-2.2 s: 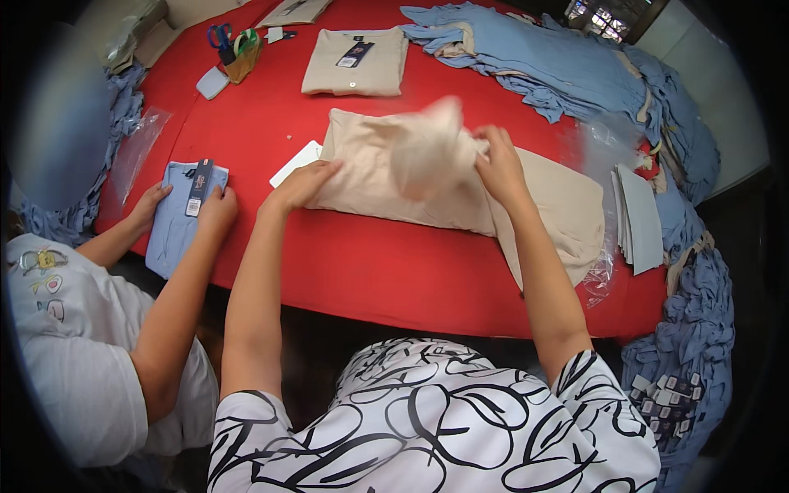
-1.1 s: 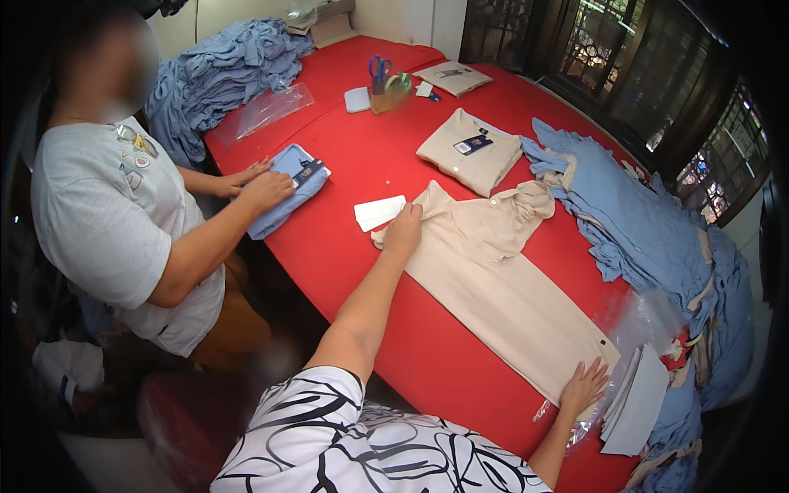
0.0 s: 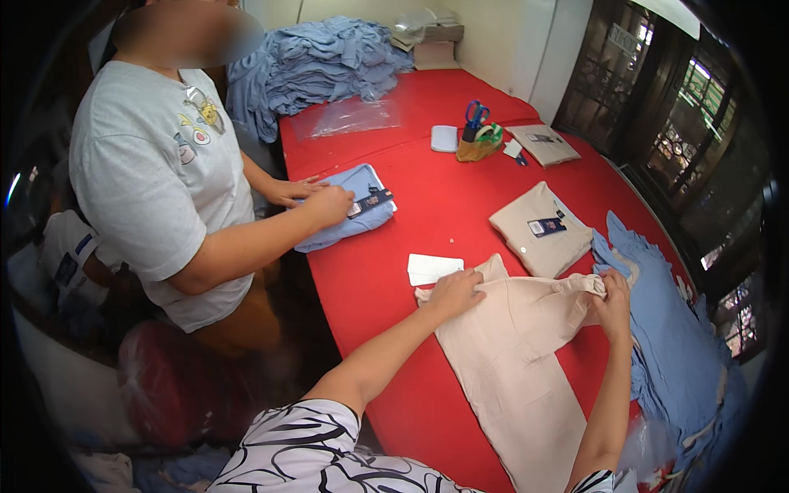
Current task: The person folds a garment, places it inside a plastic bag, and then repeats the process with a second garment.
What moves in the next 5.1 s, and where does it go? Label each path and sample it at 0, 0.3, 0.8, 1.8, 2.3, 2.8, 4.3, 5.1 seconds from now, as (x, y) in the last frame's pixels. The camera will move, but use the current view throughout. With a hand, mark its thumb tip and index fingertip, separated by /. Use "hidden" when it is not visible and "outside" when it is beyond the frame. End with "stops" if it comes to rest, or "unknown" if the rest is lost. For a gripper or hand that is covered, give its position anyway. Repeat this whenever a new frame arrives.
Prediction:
beige shirt with hang tag: (512, 357) (508, 368) (513, 378) (518, 399) (526, 404) (517, 371) (494, 358) (522, 390)
left hand: (483, 295)/(478, 283) (487, 276)/(473, 278) (479, 273)/(470, 272) (493, 405)/(508, 399) (523, 396)/(540, 384) (520, 401)/(533, 392) (458, 329)/(448, 314) (463, 409)/(462, 398)
right hand: (589, 299)/(598, 284) (527, 396)/(523, 384) (497, 423)/(495, 409) outside (566, 488)/(586, 475) (549, 458)/(559, 457) (529, 372)/(557, 355) (466, 432)/(480, 426)

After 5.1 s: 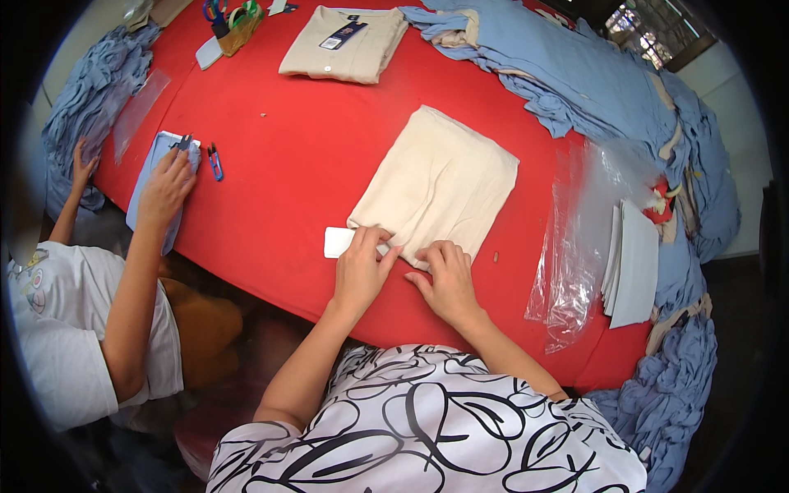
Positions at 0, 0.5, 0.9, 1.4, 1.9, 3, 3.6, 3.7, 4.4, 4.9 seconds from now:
beige shirt with hang tag: (434, 187) (437, 188) (438, 188) (447, 195) (442, 235) stops
left hand: (395, 248)/(384, 238) (386, 237)/(372, 225) (381, 215)/(364, 170) (387, 183)/(402, 140) (410, 156)/(409, 147) (406, 153)/(398, 143) (383, 181)/(366, 163) (387, 174)/(371, 158) (399, 161)/(394, 141) (458, 178)/(455, 160)
right hand: (417, 266)/(424, 251) (422, 267)/(426, 258) (432, 275)/(431, 253) (531, 231)/(513, 203) (480, 172)/(472, 164) (498, 189)/(505, 182) (501, 198)/(521, 183) (499, 186)/(519, 172) (486, 181)/(494, 171) (486, 175)/(497, 171)

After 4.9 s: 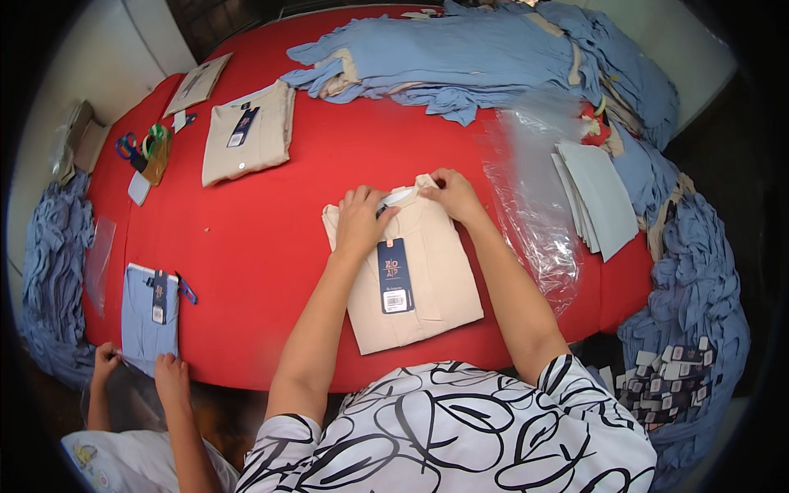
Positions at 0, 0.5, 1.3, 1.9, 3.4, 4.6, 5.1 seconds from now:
clear plastic bag: hidden (533, 222) (533, 224) (503, 217) (541, 366) (490, 406) (442, 377)
left hand: (396, 209)/(386, 194) (393, 206)/(384, 193) (481, 198)/(472, 193) (473, 156)/(471, 161) (498, 379)/(507, 372) (479, 389)/(477, 384) (379, 366)/(387, 371)
right hand: (420, 193)/(428, 184) (489, 181)/(493, 182) (504, 198)/(508, 198) (514, 204)/(511, 187) (616, 294)/(603, 289) (505, 397)/(498, 397) (484, 316)/(475, 315)

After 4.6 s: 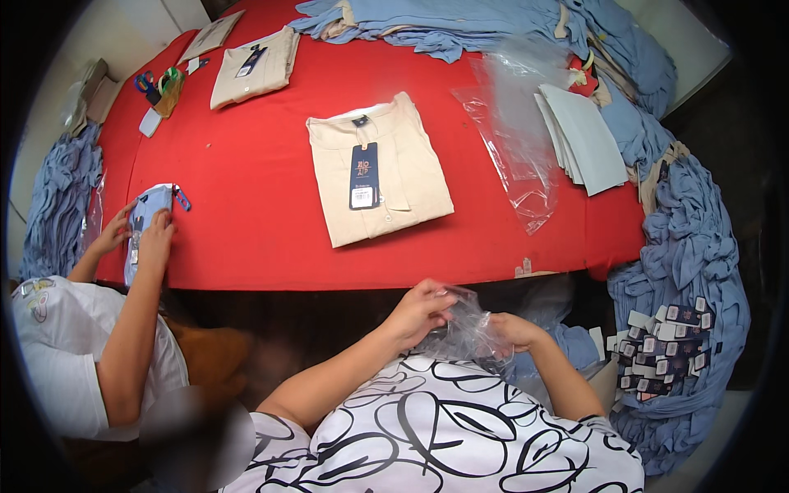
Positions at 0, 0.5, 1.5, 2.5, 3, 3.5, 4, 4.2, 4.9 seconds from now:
clear plastic bag: (466, 330) (413, 283) (390, 278) (393, 252) (392, 239) (394, 227) (389, 222) (386, 222) (376, 186)
left hand: (451, 301)/(450, 298) (348, 264)/(357, 274) (343, 280)/(342, 280) (339, 222)/(337, 219) (329, 213)/(328, 212) (327, 186)/(325, 183) (329, 177)/(327, 168) (333, 175)/(330, 157) (332, 116)/(326, 116)
right hand: (483, 326)/(476, 327) (457, 223)/(448, 222) (436, 238)/(431, 200) (457, 212)/(458, 205) (443, 188)/(446, 182) (434, 168)/(437, 164) (434, 165)/(437, 160) (432, 159)/(435, 155) (410, 106)/(415, 109)

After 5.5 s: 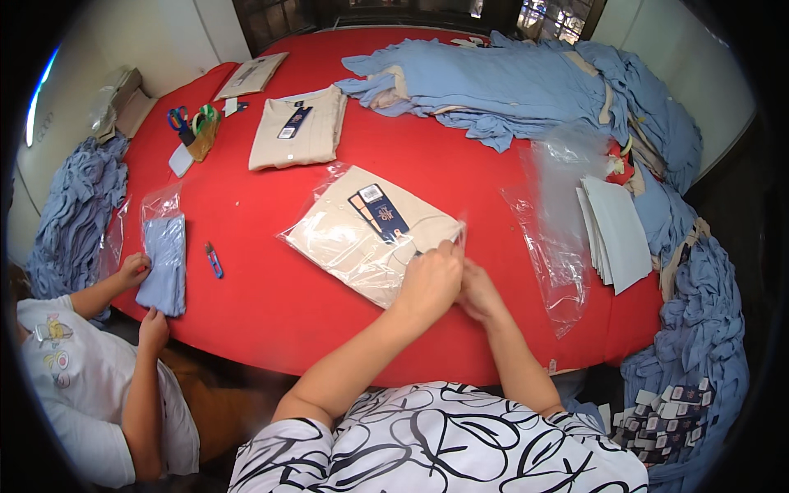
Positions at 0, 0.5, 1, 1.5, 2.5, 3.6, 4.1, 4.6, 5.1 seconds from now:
beige shirt with hang tag: (374, 237) (392, 243) (435, 225) (424, 211) stops
clear plastic bag: (374, 239) (402, 264) (448, 239) (428, 227) (419, 230) (421, 230) (431, 231) (431, 225) (425, 222)
left hand: (456, 275)/(453, 252) (444, 284)/(444, 259) (434, 262)/(431, 230) (411, 288)/(417, 271) (405, 306)/(414, 277) (403, 302)/(418, 274) (405, 303)/(430, 280) (415, 299)/(432, 281) (426, 298)/(442, 281)
right hand: (454, 263)/(442, 261) (451, 272)/(442, 266) (475, 259)/(472, 238) (431, 300)/(420, 278) (394, 186)/(410, 151) (438, 242)/(440, 224) (426, 313)/(430, 310) (439, 328)/(440, 322) (472, 293)/(470, 291)

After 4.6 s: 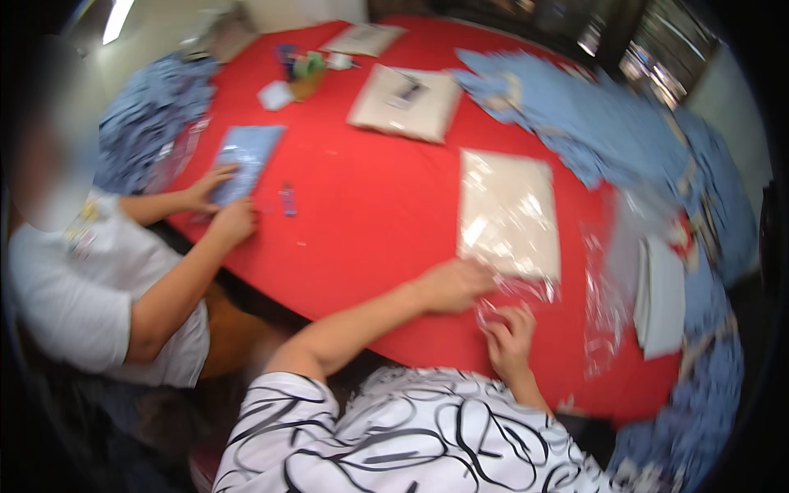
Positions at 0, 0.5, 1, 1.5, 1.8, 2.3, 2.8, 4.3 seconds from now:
clear plastic bag: (508, 232) (502, 227) (505, 241) (508, 243) (515, 247) (510, 259) (510, 258) (513, 267)
left hand: (470, 297)/(491, 285) (479, 300)/(500, 288) (469, 294)/(495, 279) (469, 300)/(499, 291) (471, 299)/(501, 290) (473, 317)/(503, 310) (476, 326)/(499, 321) (488, 316)/(490, 302)
right hand: (485, 331)/(489, 326) (524, 308)/(523, 305) (531, 335)/(526, 325) (542, 326)/(541, 315) (545, 352)/(547, 343) (485, 204)/(505, 175) (516, 212)/(534, 187) (510, 338)/(500, 330)

